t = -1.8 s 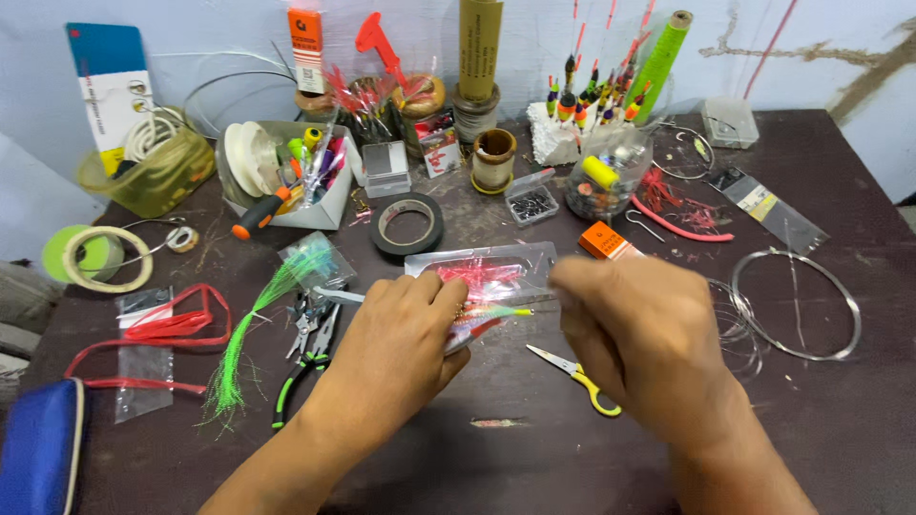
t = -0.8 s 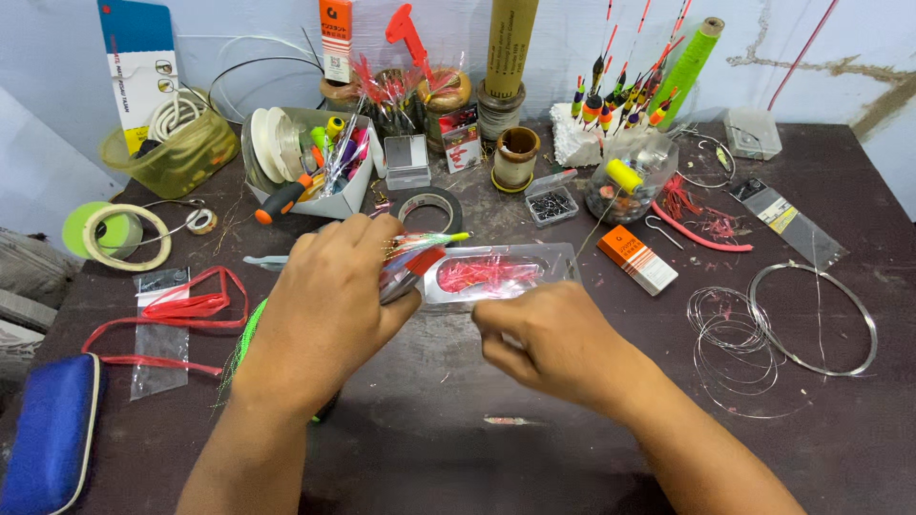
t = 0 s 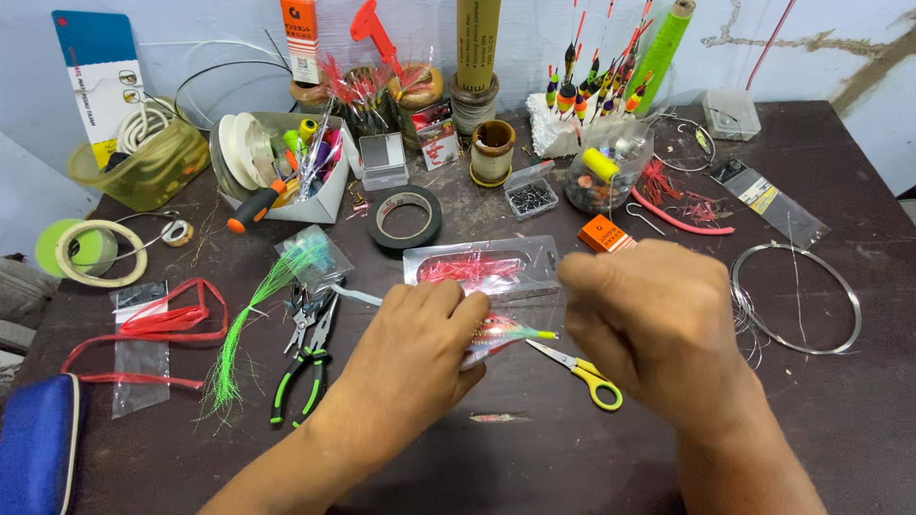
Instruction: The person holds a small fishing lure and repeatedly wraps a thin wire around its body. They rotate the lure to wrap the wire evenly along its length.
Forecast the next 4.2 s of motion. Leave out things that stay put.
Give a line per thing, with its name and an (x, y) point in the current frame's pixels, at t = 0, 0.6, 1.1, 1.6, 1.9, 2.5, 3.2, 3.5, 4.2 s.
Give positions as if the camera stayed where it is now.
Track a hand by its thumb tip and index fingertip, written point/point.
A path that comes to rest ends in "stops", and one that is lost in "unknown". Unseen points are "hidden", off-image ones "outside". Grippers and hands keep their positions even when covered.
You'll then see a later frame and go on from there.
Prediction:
colorful fishing lure with yellow tip: (499, 330) (462, 316) (419, 262) (480, 305) (491, 318) (426, 269) (470, 300) (486, 326) (427, 273)
thin yellow wrapping thread: (551, 309) (503, 282) (464, 292) (524, 297) (535, 274) (467, 268) (516, 299) (526, 291) (471, 287)
left hand: (478, 372)/(472, 324) (448, 359)/(433, 299) (415, 312)/(393, 260) (471, 341)/(461, 289) (476, 354)/(468, 305) (423, 311)/(402, 264) (459, 340)/(451, 287) (470, 363)/(463, 314) (427, 313)/(406, 267)
right hand: (572, 293)/(567, 290) (504, 259)/(497, 257) (485, 366)/(506, 362) (538, 316)/(552, 327) (547, 243)/(537, 238) (481, 297)/(486, 305) (528, 319)/(546, 330) (532, 254)/(527, 258) (492, 343)/(510, 340)

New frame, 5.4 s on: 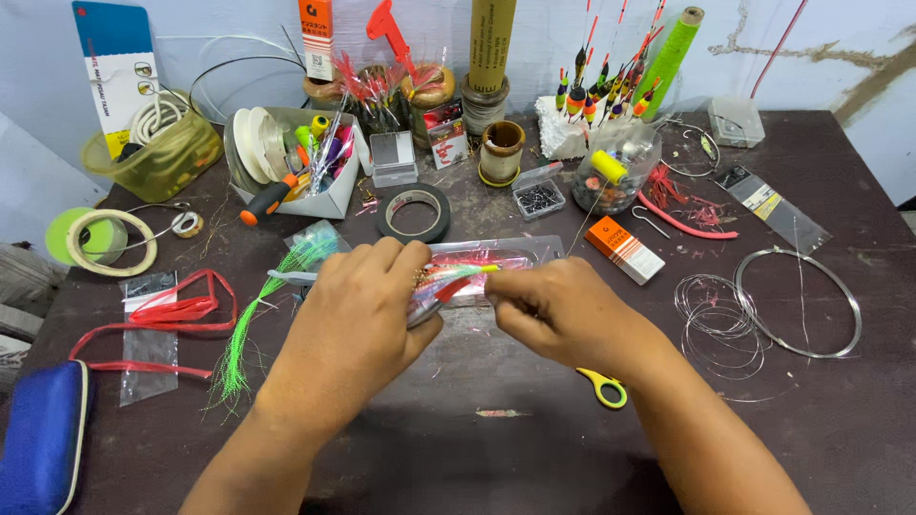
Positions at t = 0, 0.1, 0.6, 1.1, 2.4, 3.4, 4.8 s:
colorful fishing lure with yellow tip: (447, 279) (444, 276) (486, 316) (455, 290) (480, 322) (471, 309) (457, 302)
thin yellow wrapping thread: (488, 279) (489, 283) (537, 305) (499, 283) (519, 287) (521, 301) (502, 298)
left hand: (441, 325)/(422, 271) (440, 320)/(421, 267) (474, 360)/(465, 302) (446, 336)/(431, 286) (464, 366)/(454, 317) (460, 354)/(452, 303) (445, 343)/(438, 284)
right hand: (505, 304)/(510, 316) (505, 322)/(518, 329) (550, 318)/(564, 333) (508, 299)/(515, 306) (530, 267)/(526, 272) (532, 320)/(553, 334) (512, 319)/(530, 334)

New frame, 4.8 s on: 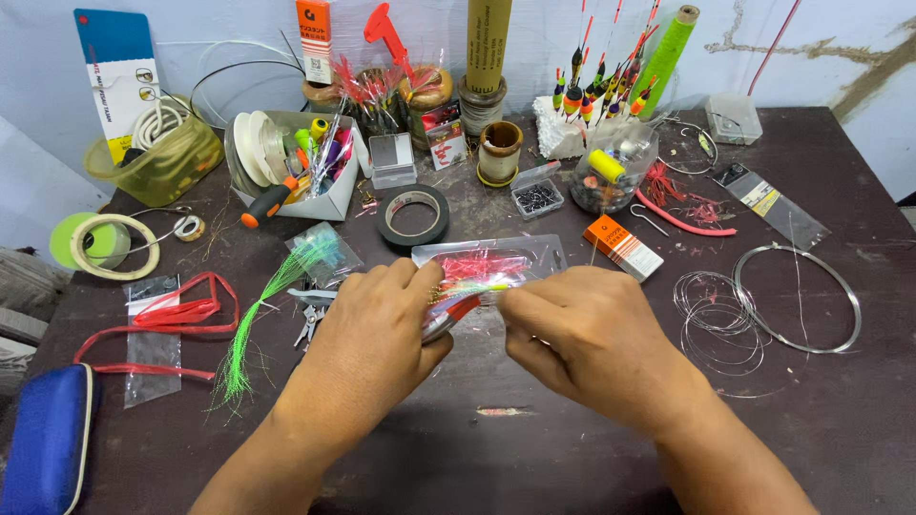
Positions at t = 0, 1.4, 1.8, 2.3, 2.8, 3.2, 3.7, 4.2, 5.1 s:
colorful fishing lure with yellow tip: (457, 300) (444, 288) (460, 306) (471, 322) (453, 302) (461, 301) (469, 311) (455, 300) (468, 311)
left hand: (444, 341)/(437, 282) (441, 337)/(422, 285) (449, 349)/(439, 289) (456, 367)/(448, 311) (439, 346)/(427, 288) (448, 344)/(434, 284) (457, 353)/(445, 292) (447, 343)/(432, 279) (455, 357)/(445, 294)
right hand: (510, 316)/(528, 330) (500, 337)/(518, 337) (526, 314)/(533, 329) (524, 280)/(520, 281) (512, 313)/(526, 325) (528, 320)/(542, 335) (518, 273)/(515, 278) (515, 337)/(538, 344) (524, 284)/(523, 294)

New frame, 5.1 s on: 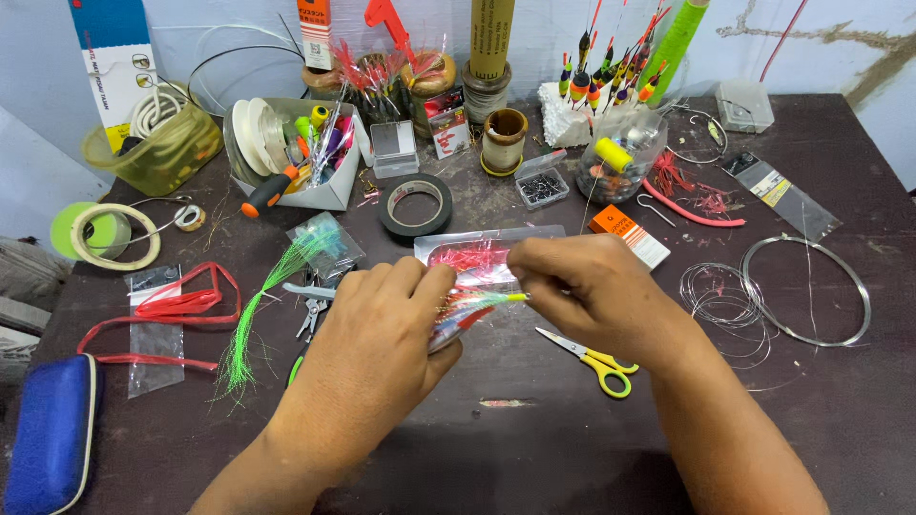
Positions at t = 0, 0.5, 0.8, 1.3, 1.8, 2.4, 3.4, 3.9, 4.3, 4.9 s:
colorful fishing lure with yellow tip: (471, 305) (463, 296) (474, 308) (459, 288) (475, 307) (467, 298) (458, 282) (468, 303) (456, 287) (466, 306)
left hand: (457, 351)/(448, 288) (450, 337)/(438, 268) (456, 346)/(446, 291) (452, 332)/(433, 270) (461, 348)/(454, 285) (457, 338)/(445, 277) (449, 326)/(444, 284) (454, 343)/(447, 295) (448, 334)/(438, 273) (450, 346)/(450, 294)
right hand: (528, 277)/(527, 288) (525, 323)/(541, 334) (534, 289)/(531, 286) (523, 317)/(540, 328) (529, 281)/(530, 285) (536, 318)/(556, 334) (517, 313)/(527, 322) (516, 269)/(516, 271) (516, 311)/(531, 319) (522, 273)/(524, 287)

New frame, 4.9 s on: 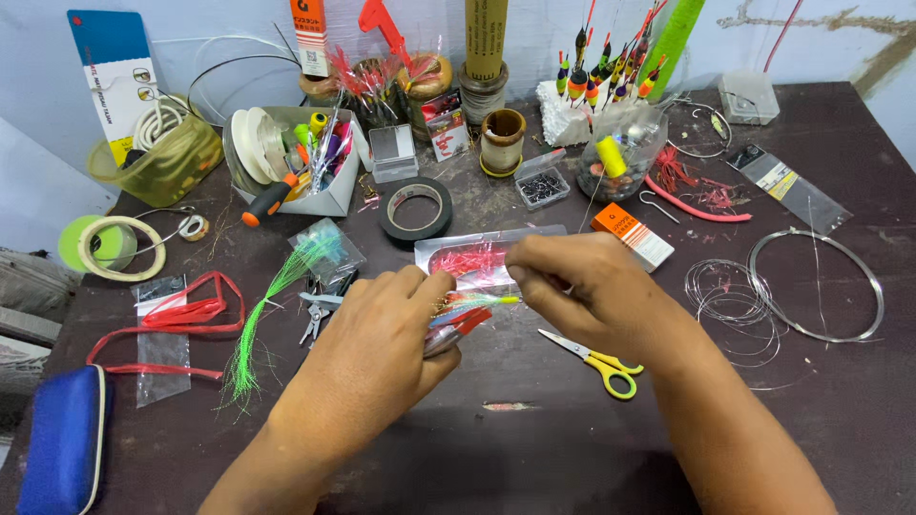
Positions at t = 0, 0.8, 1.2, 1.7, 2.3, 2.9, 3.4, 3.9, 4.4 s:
colorful fishing lure with yellow tip: (465, 309) (456, 298) (472, 317) (457, 307) (459, 294) (465, 305) (465, 301) (478, 317) (457, 292)
thin yellow wrapping thread: (508, 282) (503, 303) (520, 288) (497, 286) (509, 305) (509, 271) (514, 311) (528, 283) (500, 283)
left hand: (450, 350)/(448, 298) (445, 343)/(433, 289) (457, 357)/(450, 298) (448, 354)/(439, 287) (450, 337)/(438, 275) (457, 352)/(447, 282) (459, 340)/(448, 283) (466, 361)/(458, 301) (452, 345)/(441, 263)
right hand: (519, 276)/(522, 289) (522, 334)/(539, 344) (535, 280)/(529, 275) (504, 297)/(512, 303) (527, 329)/(534, 340) (511, 262)/(516, 267) (525, 341)/(547, 355) (542, 266)/(541, 264) (505, 288)/(504, 299)

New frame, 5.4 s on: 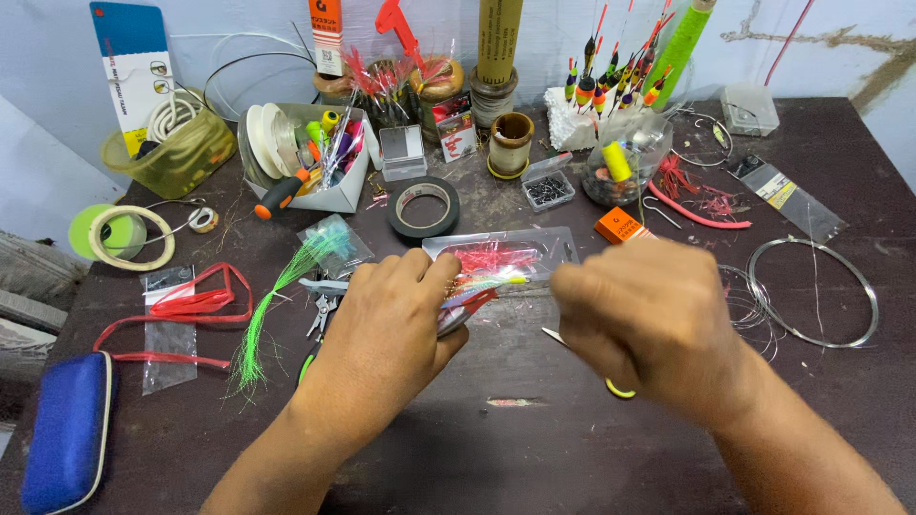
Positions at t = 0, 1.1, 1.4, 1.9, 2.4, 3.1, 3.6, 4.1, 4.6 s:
thin yellow wrapping thread: (540, 283) (516, 298) (537, 279) (522, 256) (514, 290) (532, 263) (502, 278) (515, 297) (519, 254)
right hand: (566, 295)/(577, 310) (533, 338)/(546, 350) (566, 289)/(567, 300) (533, 230)/(531, 240) (527, 329)/(533, 337) (549, 250)/(538, 245) (506, 303)/(499, 300) (528, 335)/(535, 331) (535, 218)/(520, 222)

